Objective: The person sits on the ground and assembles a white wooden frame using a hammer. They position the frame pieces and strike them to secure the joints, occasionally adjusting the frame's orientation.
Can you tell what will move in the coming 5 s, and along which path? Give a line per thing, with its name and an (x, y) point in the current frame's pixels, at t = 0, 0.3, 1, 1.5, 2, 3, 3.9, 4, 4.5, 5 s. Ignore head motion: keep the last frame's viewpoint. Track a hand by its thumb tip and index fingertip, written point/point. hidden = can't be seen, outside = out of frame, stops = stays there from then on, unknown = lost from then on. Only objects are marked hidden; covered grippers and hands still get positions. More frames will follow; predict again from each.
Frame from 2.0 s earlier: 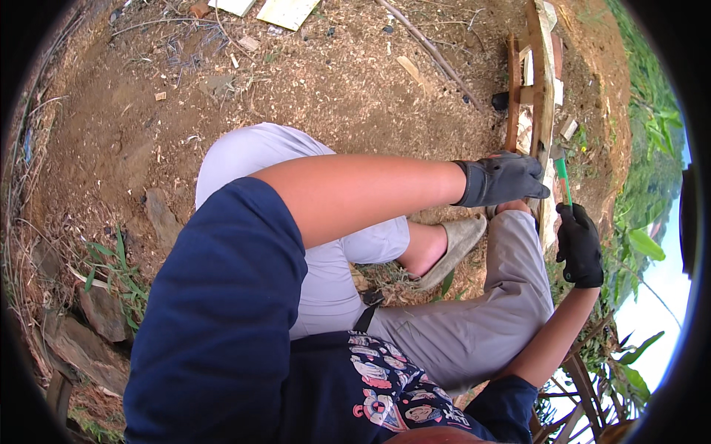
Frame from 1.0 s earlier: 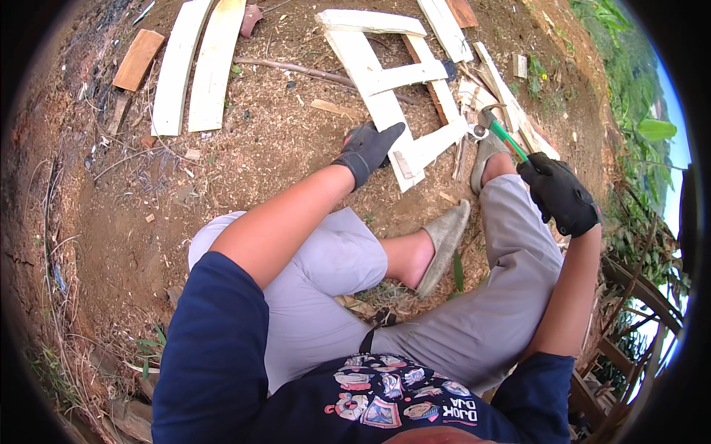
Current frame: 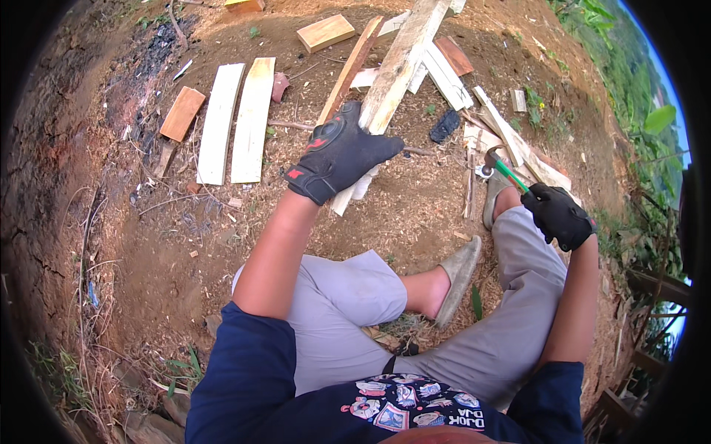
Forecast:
green-handled claw hammer: (510, 175) (522, 147) (523, 151) (507, 151) (504, 155) (506, 158) (503, 161) (504, 161) (503, 161) (466, 171)
white wooden frame: (383, 78) (352, 103) (363, 130) (363, 129) (364, 130) (363, 129) (364, 130) (364, 130) (362, 130) (369, 130)
left hand: (397, 147)/(369, 122) (383, 169)/(360, 149) (376, 166)/(360, 166) (346, 172)/(340, 154) (349, 202)/(343, 193) (348, 202)/(342, 190) (340, 199)/(333, 199) (338, 197)/(333, 197) (354, 167)/(343, 169) (385, 199)/(389, 166)
right hand: (526, 195)/(531, 208) (533, 174)/(532, 183) (534, 174)/(533, 184) (521, 175)/(523, 187) (518, 178)/(521, 188) (522, 179)/(523, 188) (519, 183)/(521, 192) (520, 184)/(521, 190) (520, 185)/(521, 194) (475, 199)/(474, 195)

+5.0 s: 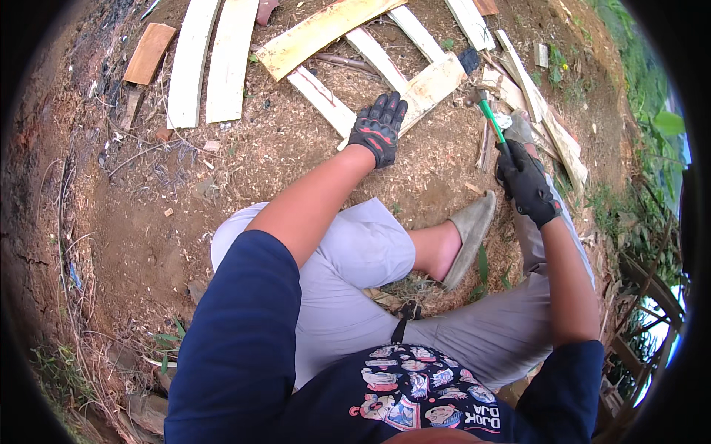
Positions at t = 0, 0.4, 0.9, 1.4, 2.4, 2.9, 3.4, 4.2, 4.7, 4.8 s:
green-handled claw hammer: (492, 120) (433, 93) (430, 98) (467, 98) (434, 97) (438, 100) (440, 95) (434, 110) (447, 142) (427, 142)
left hand: (392, 139)/(399, 102) (390, 137)/(400, 103) (391, 139)/(402, 103) (389, 130)/(385, 92) (396, 133)/(389, 93) (399, 135)/(391, 93) (396, 136)/(385, 92) (397, 140)/(384, 94) (354, 134)/(321, 73) (356, 153)/(338, 88)
right hand: (501, 155)/(497, 148) (446, 125)/(451, 114) (447, 121)/(450, 115) (447, 129)/(443, 127) (446, 112)/(452, 111) (450, 131)/(457, 132) (443, 131)/(445, 132) (436, 136)/(443, 145) (457, 184)/(456, 187) (443, 181)/(443, 180)

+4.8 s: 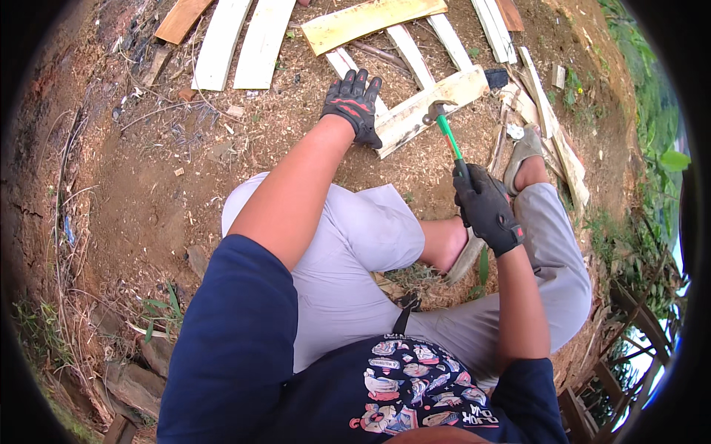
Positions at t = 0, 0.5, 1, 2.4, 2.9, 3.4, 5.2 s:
green-handled claw hammer: (450, 138) (413, 107) (421, 71) (415, 121) (417, 93) (524, 116) (585, 135)
white wooden frame: (411, 57) (408, 59) hidden (407, 59) (400, 61) (406, 60) (462, 3)
right hand: (461, 175)/(460, 176) (434, 149)/(441, 149) (429, 135)/(436, 135) (432, 164)/(443, 169) (422, 145)/(434, 152) (540, 171)/(543, 179) (586, 162)/(579, 176)

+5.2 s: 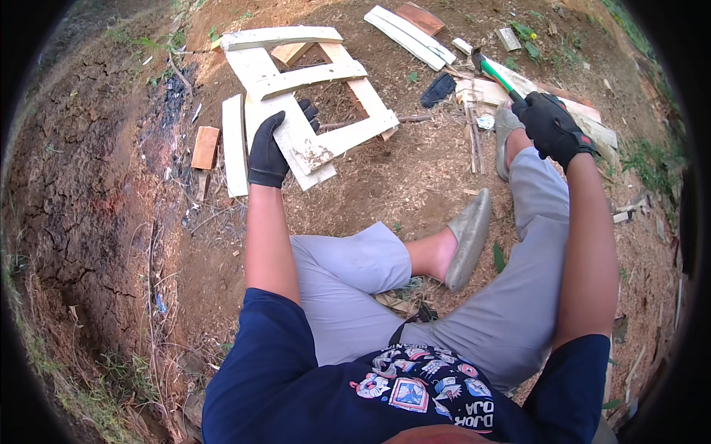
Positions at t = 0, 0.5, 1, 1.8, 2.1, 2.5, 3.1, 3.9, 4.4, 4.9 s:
green-handled claw hammer: (499, 79) (469, 91) (445, 100) (367, 164) (366, 179) (364, 176) (418, 105) (444, 137) (430, 142) (446, 134)
white wooden frame: (311, 79) (333, 99) (341, 109) stops
left hand: (283, 115)/(299, 101) (309, 136)/(316, 133) (319, 148)/(296, 144) (325, 186)/(318, 191) (316, 193)/(330, 183) (316, 195)/(328, 186) (321, 158)/(305, 158) (397, 169)/(388, 151) (310, 147)/(306, 146) (240, 214)/(233, 207)
right hand: (515, 103)/(527, 120) (489, 112)/(504, 126) (466, 119)/(489, 133) (385, 202)/(391, 197) (382, 203)/(386, 201) (379, 205)/(387, 203) (446, 137)/(462, 134) (484, 153)/(493, 157) (470, 154)/(477, 156) (484, 149)/(496, 152)

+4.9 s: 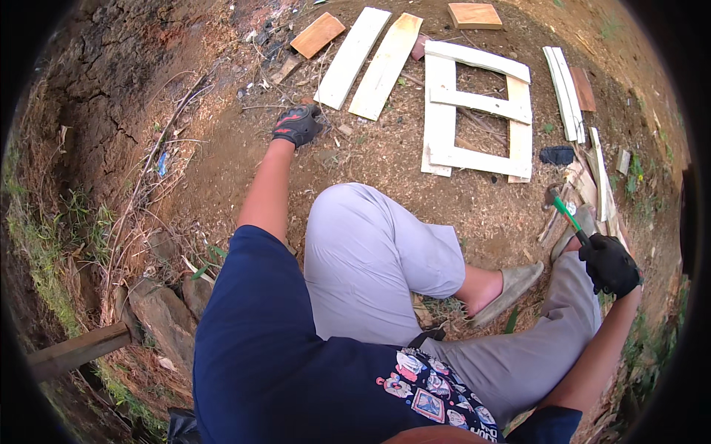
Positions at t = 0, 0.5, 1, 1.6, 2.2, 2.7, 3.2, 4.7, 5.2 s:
left hand: (322, 124)/(317, 112) (329, 124)/(322, 122) (322, 121)/(320, 117) (331, 126)/(322, 119) (314, 120)/(310, 115) (309, 116)/(305, 117) (330, 97)/(327, 96) (436, 145)/(434, 140) (438, 147)/(435, 142)

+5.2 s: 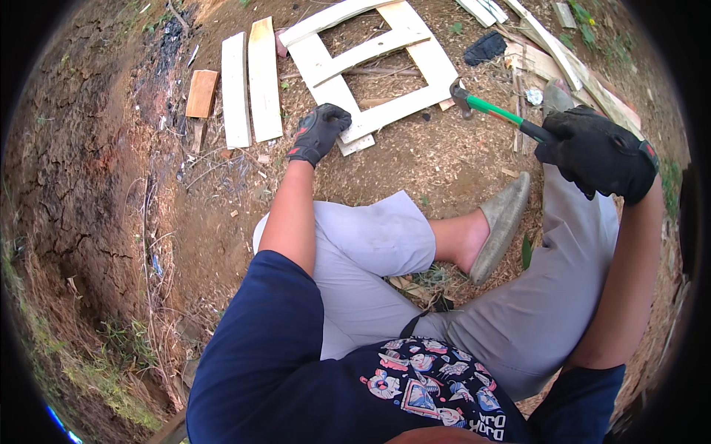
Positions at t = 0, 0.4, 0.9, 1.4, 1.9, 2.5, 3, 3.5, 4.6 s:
green-handled claw hammer: (498, 112) (480, 113) (403, 128) (383, 141) (372, 135) (370, 147) (372, 142) (374, 139) (437, 43)
white wooden frame: (369, 52) (369, 52) (369, 52) (369, 52) (369, 52) (369, 52) (369, 52) (369, 52) (382, 39)
left hand: (347, 123)/(344, 119) (347, 126)/(343, 121) (355, 127)/(352, 121) (350, 130)/(347, 125) (354, 132)/(347, 129) (353, 132)/(348, 128) (355, 133)/(351, 128) (350, 135)/(349, 127) (371, 118)/(371, 115)
right hand: (545, 152)/(558, 157) (530, 152)/(544, 154) (416, 179)/(430, 180) (396, 184)/(408, 180) (386, 178)/(398, 180) (388, 182)/(397, 182) (389, 181)/(398, 181) (391, 175)/(401, 177) (446, 71)/(455, 82)

